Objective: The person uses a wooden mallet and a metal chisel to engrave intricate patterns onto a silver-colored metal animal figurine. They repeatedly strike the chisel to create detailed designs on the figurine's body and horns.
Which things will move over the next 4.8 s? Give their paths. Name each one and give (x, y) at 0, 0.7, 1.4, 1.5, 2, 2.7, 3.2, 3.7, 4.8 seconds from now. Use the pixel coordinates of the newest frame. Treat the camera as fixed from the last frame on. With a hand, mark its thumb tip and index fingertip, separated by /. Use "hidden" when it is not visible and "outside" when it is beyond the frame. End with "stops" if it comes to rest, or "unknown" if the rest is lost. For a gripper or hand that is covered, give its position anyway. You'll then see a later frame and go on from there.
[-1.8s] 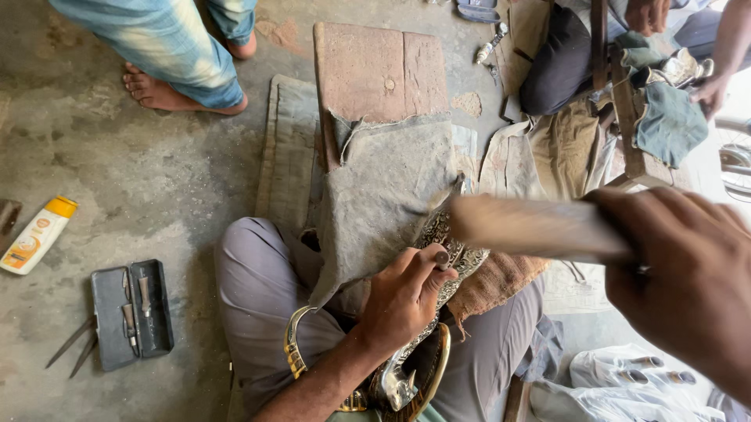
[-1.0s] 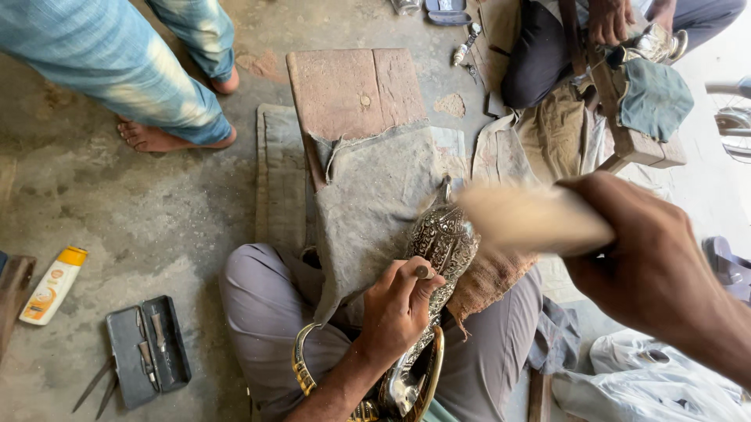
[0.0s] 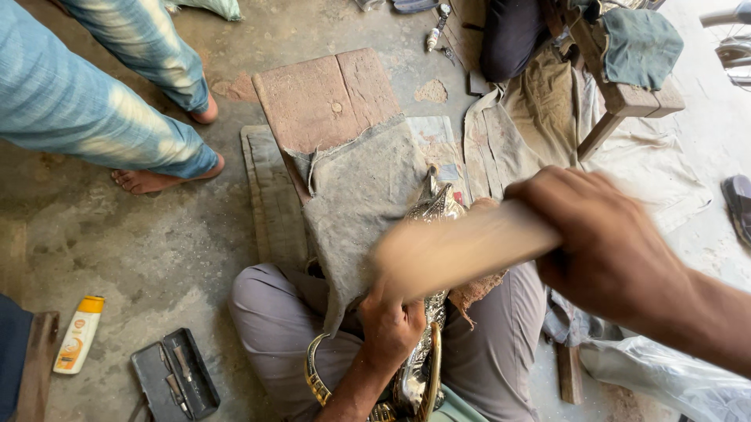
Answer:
wooden mallet: (510, 234) (566, 216) (546, 222) (517, 236) (541, 230) (538, 212) (552, 218) (524, 225) (557, 225)
engraved silver horned animal figurine: (427, 293) (423, 291) (415, 292) (413, 290) (415, 295) (413, 287) (417, 296) stops
left hand: (418, 282)/(414, 275) (410, 280)/(397, 270) (413, 279)/(404, 269) (419, 288)/(399, 271) (406, 283)/(400, 268) (418, 285)/(410, 270) (418, 283)/(412, 270) (413, 286)/(407, 275) (419, 288)/(413, 277)
right hand: (520, 233)/(501, 199) (553, 232)/(534, 198) (527, 228)/(506, 208) (510, 245)/(500, 201) (530, 228)/(506, 212) (512, 239)/(513, 194) (533, 225)/(515, 205) (525, 235)/(512, 200) (547, 242)/(524, 214)

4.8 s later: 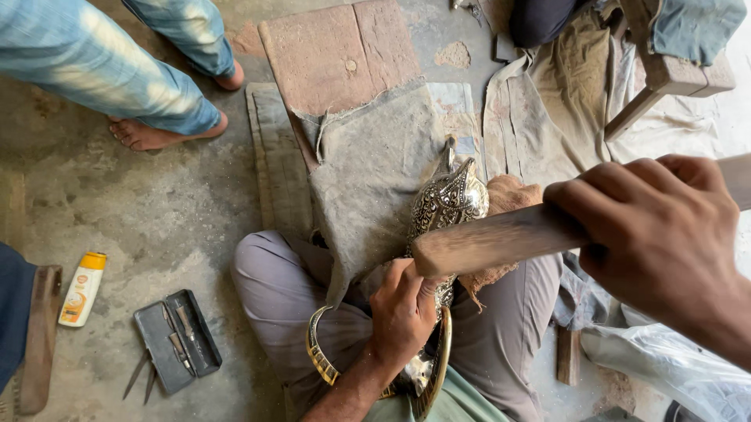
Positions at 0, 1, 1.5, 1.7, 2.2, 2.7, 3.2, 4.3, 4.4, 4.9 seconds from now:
wooden mallet: (598, 217) (554, 277) (556, 273) (599, 239) (640, 136) (640, 125) (645, 143) (636, 143) (647, 155) (581, 174)
small metal chisel: hidden (396, 236) (450, 190) (450, 185) (453, 182) (450, 174) (452, 184) (447, 192) (440, 203) (445, 216)
engraved silver horned animal figurine: (437, 279) (445, 292) (453, 282) (448, 282) (445, 286) (442, 283) (441, 283) (442, 282) (440, 280) (436, 286)
left hand: (438, 272)/(433, 260) (421, 248)/(403, 233) (473, 210)/(453, 187) (473, 204)/(448, 193) (474, 202)/(454, 184) (471, 198)/(451, 180) (473, 203)/(454, 196) (467, 211)/(450, 203) (459, 214)/(446, 208) (459, 237)/(448, 229)
right hand: (584, 235)/(562, 202) (527, 300)/(535, 293) (532, 299)/(542, 280) (560, 275)/(580, 241) (617, 143)/(589, 100) (625, 135)/(614, 92) (639, 169)/(619, 116) (632, 168)/(628, 107) (650, 179)/(627, 114) (607, 193)/(583, 117)

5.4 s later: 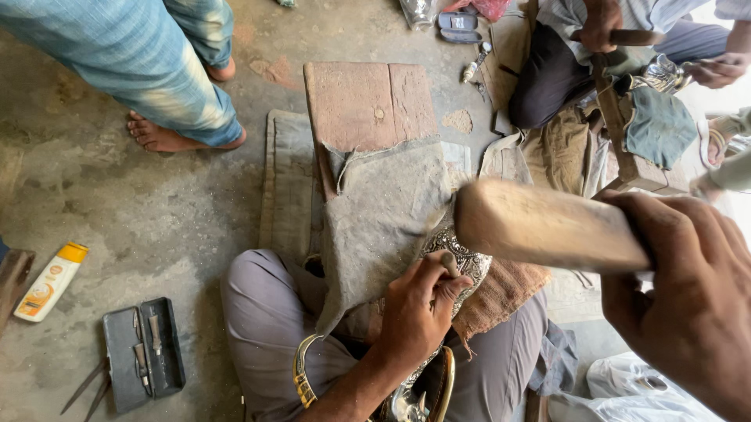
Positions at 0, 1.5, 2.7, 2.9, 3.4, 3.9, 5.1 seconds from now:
wooden mallet: (610, 237) (635, 271) (630, 272) (638, 268) (590, 211) (605, 207) (625, 225)
small metal chisel: (452, 267) (470, 261) (431, 254) (437, 245) (452, 229) (448, 232) (473, 249)
left hand: (468, 276)/(461, 268) (481, 279)/(473, 249) (450, 265)/(436, 251) (459, 258)/(445, 238) (472, 250)/(457, 230) (465, 249)/(450, 239) (489, 271)/(478, 247)
right hand: (606, 253)/(602, 193) (646, 281)/(649, 242) (662, 294)/(646, 238) (659, 291)/(651, 236) (608, 242)/(610, 181) (617, 219)/(584, 175) (645, 247)/(638, 200)

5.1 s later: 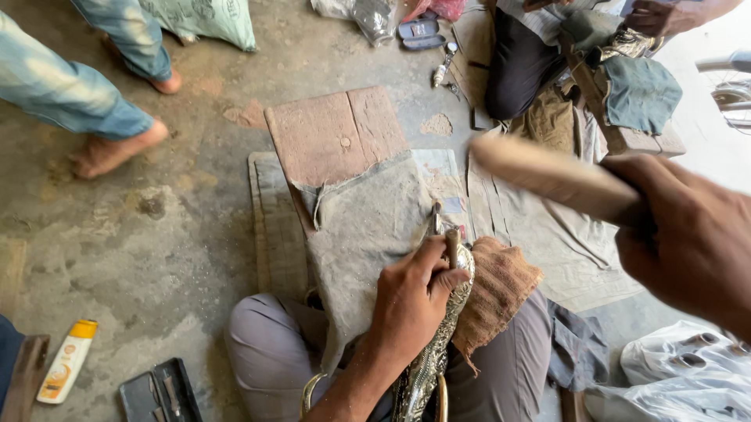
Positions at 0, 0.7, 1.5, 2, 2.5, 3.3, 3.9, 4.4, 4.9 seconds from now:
wooden mallet: (604, 197) (647, 311) (573, 222) (611, 216) (554, 346) (545, 329) (594, 253) (543, 203) (552, 196)
small metal chisel: (453, 249) (489, 260) (454, 261) (473, 261) (378, 303) (390, 292) (422, 260) (416, 246) (419, 242)
engraved silver horned animal figurine: (437, 334) (438, 326) (452, 327) (451, 329) (428, 327) (428, 327) (431, 321) (432, 317) (432, 310)
left hand: (471, 269)/(458, 245) (480, 273)/(494, 251) (479, 271)/(460, 265) (494, 277)/(474, 267) (400, 311)/(384, 300) (414, 301)/(398, 295) (442, 269)/(427, 246) (436, 257)/(421, 247) (434, 254)/(426, 241)
right hand: (628, 217)/(613, 169) (617, 313)/(647, 287) (591, 229)/(604, 185) (621, 233)/(620, 182) (521, 355)/(534, 335) (523, 346)/(525, 341) (571, 303)/(597, 243) (556, 222)/(504, 165) (577, 215)/(524, 163)

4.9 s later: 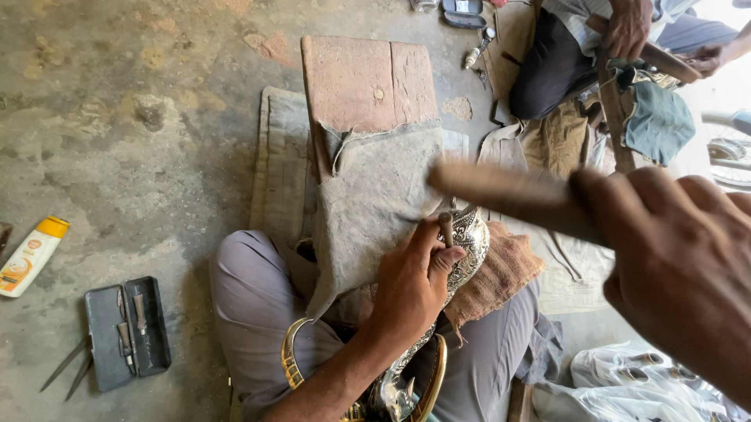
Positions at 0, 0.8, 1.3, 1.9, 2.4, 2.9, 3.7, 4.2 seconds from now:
wooden mallet: (604, 213) (597, 227) (589, 223) (589, 231) (586, 243) (575, 256) (578, 257) (554, 269)
small metal chisel: (447, 232) (450, 237) (449, 243) (447, 250) (444, 252) hidden hidden hidden
engraved silver horned animal figurine: (432, 307) (438, 302) (438, 303) (441, 302) (440, 295) stops
left hand: (460, 247)/(453, 233) (461, 251)/(455, 226) (460, 253)/(453, 223) (460, 254)/(453, 240) (456, 260)/(450, 242) (453, 267)/(446, 259) (458, 277)/(451, 258) (446, 287)/(448, 270)
right hand: (625, 239)/(584, 174) (626, 259)/(586, 201) (621, 251)/(590, 189) (617, 256)/(579, 191) (615, 270)/(567, 201) (588, 267)/(556, 217) (574, 262)/(540, 217) (555, 286)/(532, 229)

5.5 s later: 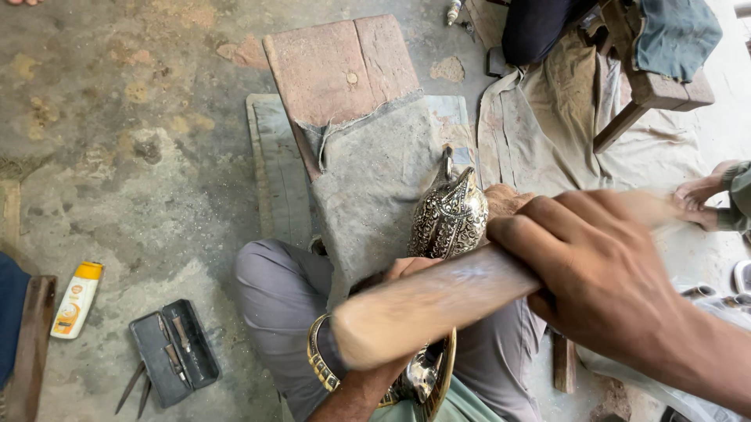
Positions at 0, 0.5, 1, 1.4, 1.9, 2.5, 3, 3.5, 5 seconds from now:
wooden mallet: (505, 272) (555, 261) (572, 264) (578, 267) (556, 277) (581, 276) (579, 276) (535, 288) (582, 260)
engraved silver horned animal figurine: (439, 270) (436, 285) (440, 285) (435, 288) (439, 288) stops
left hand: (442, 308)/(438, 282) (425, 290)/(426, 282) (428, 293)/(429, 278) (420, 306)/(422, 294) (425, 308)/(423, 292) (423, 309)/(425, 300) (417, 311)/(417, 298) (417, 312)/(420, 298) (403, 269)/(391, 263)
right hand: (525, 277)/(501, 232) (531, 256)/(512, 220) (522, 261)/(508, 232) (523, 258)/(519, 241) (520, 281)/(506, 246) (521, 264)/(520, 243) (533, 278)/(523, 239) (522, 277)/(518, 250) (553, 276)/(586, 262)

